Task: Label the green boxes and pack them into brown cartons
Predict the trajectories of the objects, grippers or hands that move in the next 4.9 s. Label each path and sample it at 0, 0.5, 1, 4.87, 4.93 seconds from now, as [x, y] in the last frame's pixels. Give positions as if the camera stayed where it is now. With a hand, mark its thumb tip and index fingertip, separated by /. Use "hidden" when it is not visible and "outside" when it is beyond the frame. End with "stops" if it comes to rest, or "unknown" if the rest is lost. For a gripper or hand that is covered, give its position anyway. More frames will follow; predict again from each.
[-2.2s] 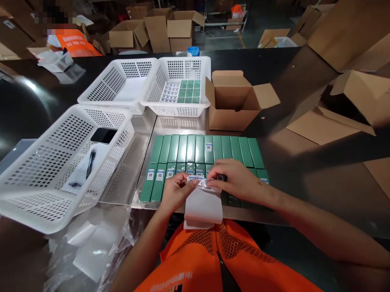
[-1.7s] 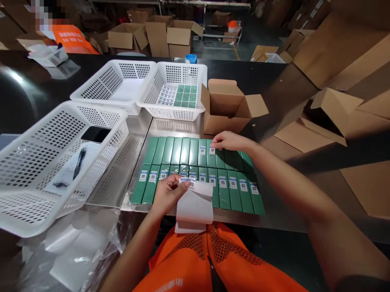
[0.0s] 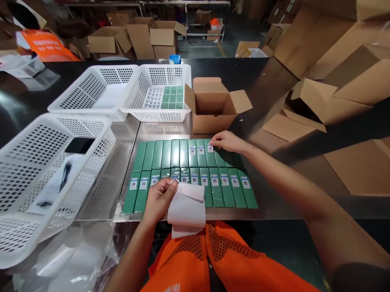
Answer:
right hand: [207, 143]/[212, 147] [205, 149]/[209, 128] [178, 187]/[178, 191] [270, 145]/[267, 139] [269, 141]/[266, 134]

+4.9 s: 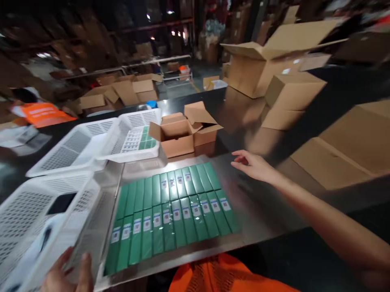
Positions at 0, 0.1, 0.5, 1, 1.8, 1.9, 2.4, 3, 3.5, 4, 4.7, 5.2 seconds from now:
short sheet of QR labels: hidden [138, 139] [138, 139] [138, 139] [152, 136] [165, 148] [193, 205] [192, 210] [196, 210] [194, 214] stops
QR code sticker: hidden hidden hidden hidden hidden hidden hidden hidden [208, 203] [206, 183] [199, 173] [197, 173]
right hand: [237, 163]/[236, 157] [234, 160]/[233, 153] [222, 163]/[222, 165] [223, 163]/[225, 165] [221, 161]/[223, 160] [216, 160]/[217, 159] [203, 208]/[209, 189] [203, 205]/[204, 200] [207, 202]/[210, 211] [206, 183]/[211, 182] [197, 173]/[199, 161] [193, 196]/[197, 197]

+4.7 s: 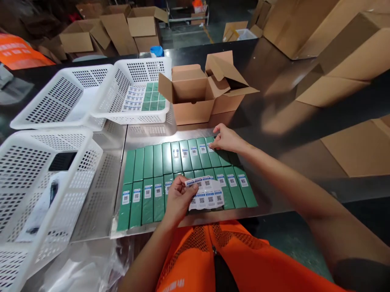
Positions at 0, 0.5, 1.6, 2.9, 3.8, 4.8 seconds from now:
short sheet of QR labels: [205, 193] [206, 191] [203, 191] [186, 194] [142, 216] [137, 194]
QR code sticker: [207, 182] [209, 181] [218, 145] stops
QR code sticker: [199, 183] [199, 181] [197, 181] [227, 145] stops
left hand: [200, 184]/[188, 188] [199, 182]/[188, 187] [198, 182]/[188, 187] [174, 189]/[170, 194] [120, 211]/[143, 199] [121, 193]/[130, 190]
right hand: [209, 147]/[213, 133] [213, 174]/[216, 174] [201, 184]/[201, 180] [193, 191]/[194, 174] [148, 206]/[135, 204] [156, 154]/[160, 151]

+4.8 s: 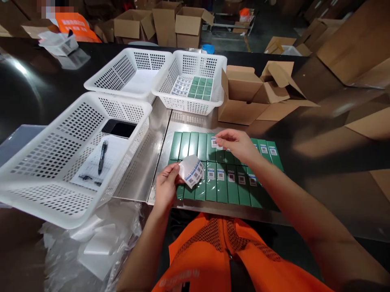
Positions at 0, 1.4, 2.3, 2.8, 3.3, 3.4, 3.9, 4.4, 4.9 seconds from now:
short sheet of QR labels: [191, 171] [198, 173] [199, 180] stops
QR code sticker: hidden hidden [201, 176] [200, 174] [199, 173] [196, 151] [193, 142] stops
QR code sticker: hidden hidden [193, 179] [192, 177] [191, 175] [192, 175] [190, 175] [191, 175] [183, 139]
left hand: [182, 165]/[182, 166] [194, 177]/[188, 166] [186, 175]/[181, 189] [185, 173]/[182, 187] [187, 171]/[184, 186] stops
right hand: [213, 140]/[214, 139] [210, 174]/[205, 166] [205, 138]/[207, 133] [201, 143]/[206, 128] [198, 169]/[201, 169] [195, 151]/[197, 150] [192, 136]/[200, 140] [190, 156]/[188, 152] [183, 134]/[190, 137]

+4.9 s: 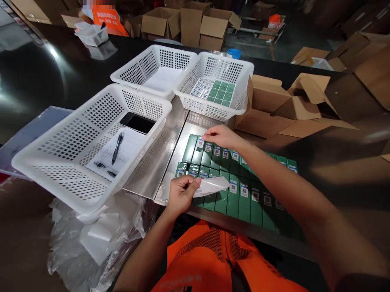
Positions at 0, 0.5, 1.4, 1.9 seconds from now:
short sheet of QR labels: [211, 187] [212, 186] [206, 173] [203, 171]
left hand: [202, 177]/[193, 192] [203, 178]/[195, 192] [195, 172]/[200, 188] [196, 175]/[203, 183]
right hand: [201, 138]/[207, 142] [201, 142]/[204, 143] [208, 184]/[206, 188] [204, 186]/[202, 189]

